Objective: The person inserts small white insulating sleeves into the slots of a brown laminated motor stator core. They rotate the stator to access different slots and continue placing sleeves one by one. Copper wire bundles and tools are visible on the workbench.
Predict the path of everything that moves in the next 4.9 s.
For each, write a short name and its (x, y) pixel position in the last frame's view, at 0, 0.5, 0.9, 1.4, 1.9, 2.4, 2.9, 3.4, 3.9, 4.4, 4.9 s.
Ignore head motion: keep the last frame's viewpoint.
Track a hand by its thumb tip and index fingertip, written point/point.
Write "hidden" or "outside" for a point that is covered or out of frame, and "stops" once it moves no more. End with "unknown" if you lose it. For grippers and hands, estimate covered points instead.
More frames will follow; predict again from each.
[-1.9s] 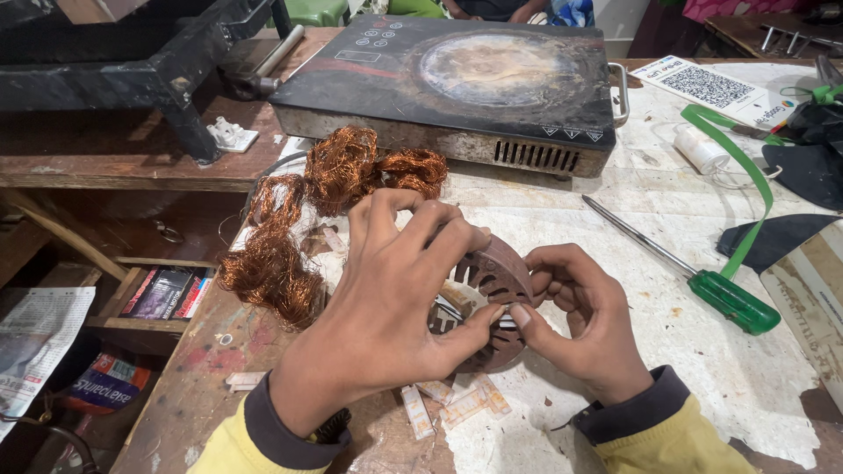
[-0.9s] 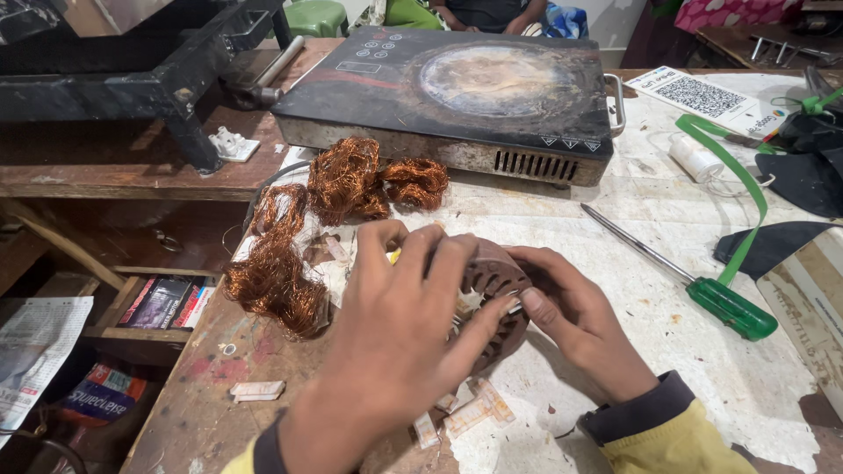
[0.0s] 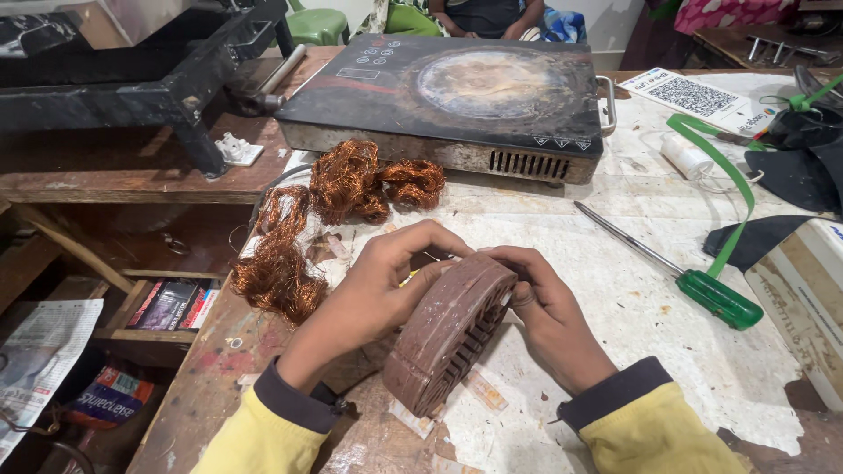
brown slotted motor stator core: (450, 334) (459, 328) (450, 333) (451, 334) (452, 333) (452, 333) (458, 328) (461, 333) (457, 299) (485, 251) (483, 265)
small white insulating sleeve: (460, 256) (440, 240) hidden hidden hidden hidden hidden hidden hidden hidden hidden
small white insulating sleeve: hidden hidden hidden hidden hidden (449, 263) (416, 218) hidden hidden hidden hidden
left hand: (457, 273)/(469, 254) (424, 237)/(428, 229) (456, 278)/(472, 258) (467, 291)/(468, 261) (468, 284)/(464, 254) (458, 262)/(455, 251) (393, 222)/(402, 214) (461, 269)/(450, 214) (458, 276)/(402, 196) (473, 225)/(442, 184) (491, 251)/(461, 197)
right hand: (516, 283)/(489, 258) (529, 279)/(500, 257) (521, 281)/(494, 260) (517, 282)/(491, 264) (521, 277)/(488, 262) (520, 276)/(488, 263) (530, 279)/(497, 260) (519, 279)/(493, 265) (521, 276)/(503, 258) (532, 243)/(532, 204) (507, 262)/(508, 212)

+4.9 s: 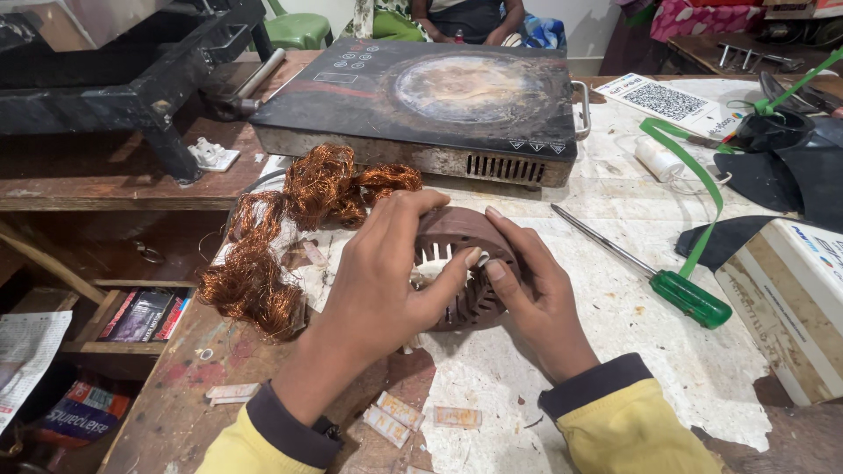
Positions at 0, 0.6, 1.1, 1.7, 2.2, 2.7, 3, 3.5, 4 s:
brown slotted motor stator core: (464, 269) (466, 268) (464, 272) (468, 275) (456, 288) (449, 285) (448, 287) (454, 287) (462, 281)
left hand: (470, 255)/(440, 201) (473, 261)/(455, 205) (475, 271)/(453, 216) (466, 272)/(448, 215) (436, 236)/(442, 233) (449, 267)/(467, 214) (448, 252)/(462, 221) (447, 234)/(455, 211) (440, 224)/(442, 199)
right hand: (488, 266)/(488, 216) (494, 272)/(499, 216) (493, 277)/(501, 222) (486, 285)/(495, 227) (489, 270)/(483, 223) (466, 289)/(548, 210) (461, 299)/(522, 211) (470, 299)/(507, 207) (477, 293)/(514, 203)

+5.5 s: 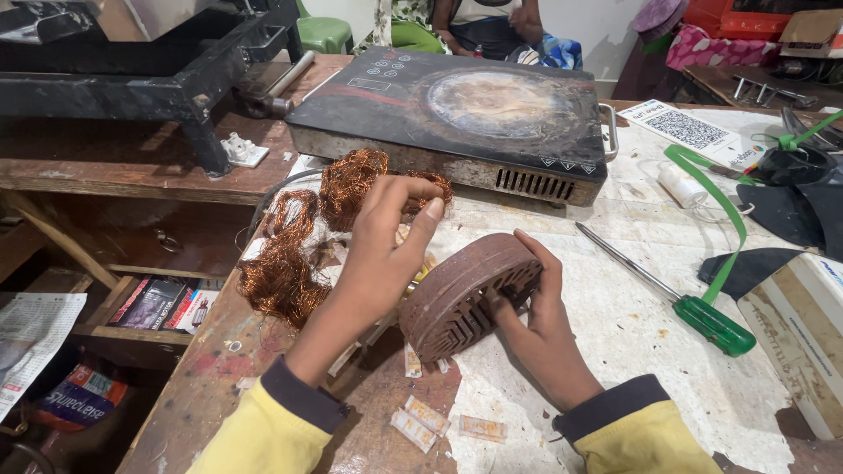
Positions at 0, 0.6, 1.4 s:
brown slotted motor stator core: (470, 296) (506, 283) (559, 260)
left hand: (441, 208)/(438, 196) (523, 295)/(489, 225) (577, 249)/(552, 182)
right hand: (496, 299)/(520, 234) (517, 297)/(573, 230) (613, 271)/(619, 234)

